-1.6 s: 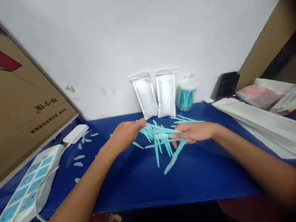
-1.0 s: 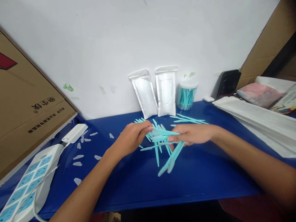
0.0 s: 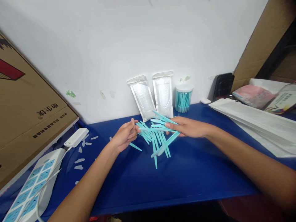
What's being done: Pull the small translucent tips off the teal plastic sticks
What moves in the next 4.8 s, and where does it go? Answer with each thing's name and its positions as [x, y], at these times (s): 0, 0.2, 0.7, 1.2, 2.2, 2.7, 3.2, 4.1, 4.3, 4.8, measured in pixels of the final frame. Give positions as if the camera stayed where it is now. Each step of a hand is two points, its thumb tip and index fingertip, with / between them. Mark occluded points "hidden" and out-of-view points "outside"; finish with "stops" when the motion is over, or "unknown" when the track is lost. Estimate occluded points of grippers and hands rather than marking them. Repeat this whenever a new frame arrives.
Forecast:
left hand: [139, 119]/[139, 123] [137, 120]/[139, 125] [139, 118]/[142, 126] [141, 121]/[141, 125] [146, 122]/[147, 123] [147, 124]/[146, 125] [147, 124]/[147, 126] [145, 122]/[145, 125] stops
right hand: [166, 125]/[167, 134] [166, 127]/[169, 138] [166, 128]/[169, 139] [166, 128]/[169, 139] [164, 127]/[167, 134] [164, 125]/[166, 134] [164, 122]/[164, 131] [163, 128]/[165, 137] [163, 127]/[166, 135] [163, 124]/[172, 130]

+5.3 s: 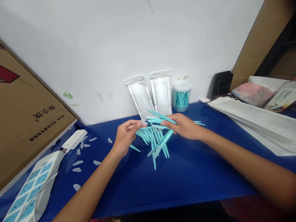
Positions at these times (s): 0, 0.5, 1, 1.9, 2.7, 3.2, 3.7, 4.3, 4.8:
bunch of teal plastic sticks: [163, 125] [160, 118] [160, 119] [161, 127] [162, 128] [162, 127] [162, 128] [161, 132] [160, 132]
left hand: [142, 123]/[143, 125] [137, 120]/[139, 123] [140, 123]/[142, 125] [140, 121]/[142, 125] [142, 123]/[143, 124] [140, 122]/[141, 120] [144, 126]/[143, 123] [148, 131]/[147, 128] [146, 126]/[148, 128]
right hand: [161, 124]/[168, 130] [162, 119]/[163, 124] [162, 120]/[163, 123] [160, 124]/[167, 132] [160, 126]/[170, 131] [161, 123]/[169, 131] [161, 125]/[171, 131] [160, 130]/[168, 135] [158, 129]/[169, 134]

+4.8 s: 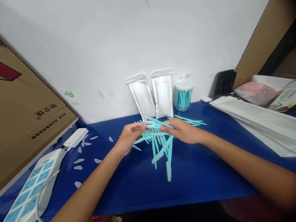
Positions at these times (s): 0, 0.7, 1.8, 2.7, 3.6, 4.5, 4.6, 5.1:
bunch of teal plastic sticks: [162, 131] [142, 131] hidden [179, 119] [187, 121] stops
handful of small translucent tips: [82, 154] [82, 154] [82, 154] [82, 154] [82, 154] [82, 154] [82, 154] [70, 171]
left hand: [147, 125]/[149, 126] [156, 129]/[160, 131] [151, 125]/[152, 127] [137, 119]/[137, 123] [124, 120]/[131, 117] [90, 152]/[88, 148] [93, 172]/[86, 158] [88, 166]/[83, 157]
right hand: [159, 127]/[170, 134] [151, 138]/[150, 145] unknown

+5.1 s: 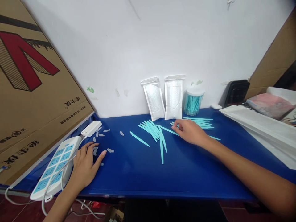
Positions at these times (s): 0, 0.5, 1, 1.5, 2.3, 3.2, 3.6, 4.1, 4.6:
bunch of teal plastic sticks: [150, 128] [150, 128] [150, 128] [150, 128] [150, 128] [158, 121] [161, 118] [165, 120] [163, 124]
handful of small translucent tips: [96, 150] [103, 143] [109, 142] [112, 142] [125, 138] [122, 138] [136, 123] [143, 127] [142, 126]
left hand: [104, 152]/[99, 144] [112, 140]/[103, 128] [118, 133]/[112, 127] [119, 147]/[113, 127] [133, 136]/[130, 138] [131, 134]/[127, 138] [139, 111]/[138, 121] [146, 117]/[150, 123] [145, 118]/[144, 121]
right hand: [174, 127]/[176, 130] [172, 128]/[175, 131] [162, 134]/[168, 133] [164, 131]/[168, 135] [162, 130]/[167, 134] unknown

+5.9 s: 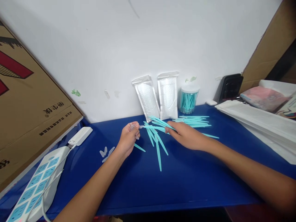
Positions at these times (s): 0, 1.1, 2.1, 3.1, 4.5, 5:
handful of small translucent tips: [135, 128] [136, 130] [139, 128] [144, 129] [145, 129] [142, 131]
left hand: [142, 122]/[138, 125] [146, 125]/[142, 128] [143, 124]/[148, 125] [148, 129]/[152, 124] stops

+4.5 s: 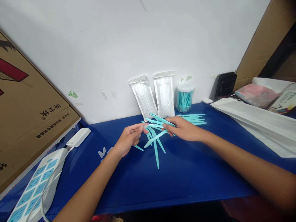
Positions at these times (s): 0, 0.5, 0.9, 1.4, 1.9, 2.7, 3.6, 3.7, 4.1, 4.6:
bunch of teal plastic sticks: [159, 123] [159, 124] [159, 123] [160, 123] [159, 125] [155, 130] [158, 127] [157, 128] stops
handful of small translucent tips: [142, 128] [139, 131] [139, 131] [139, 131] [141, 132] [142, 137] [138, 128] [138, 128] [138, 127] [140, 128]
left hand: [145, 127]/[148, 125] [144, 127]/[148, 123] [143, 127]/[148, 124] [143, 128]/[148, 124] [143, 129]/[148, 125] [150, 135]/[151, 131] [143, 125]/[142, 120] [143, 125]/[142, 119] [143, 125]/[141, 123] [145, 126]/[147, 125]
right hand: [162, 126]/[165, 132] [162, 126]/[167, 133] [163, 125]/[169, 131] [163, 126]/[166, 133] [163, 128]/[166, 135] [160, 135]/[164, 142] [162, 131]/[169, 138] [162, 133]/[169, 138] [161, 133]/[167, 139] [160, 133]/[163, 141]

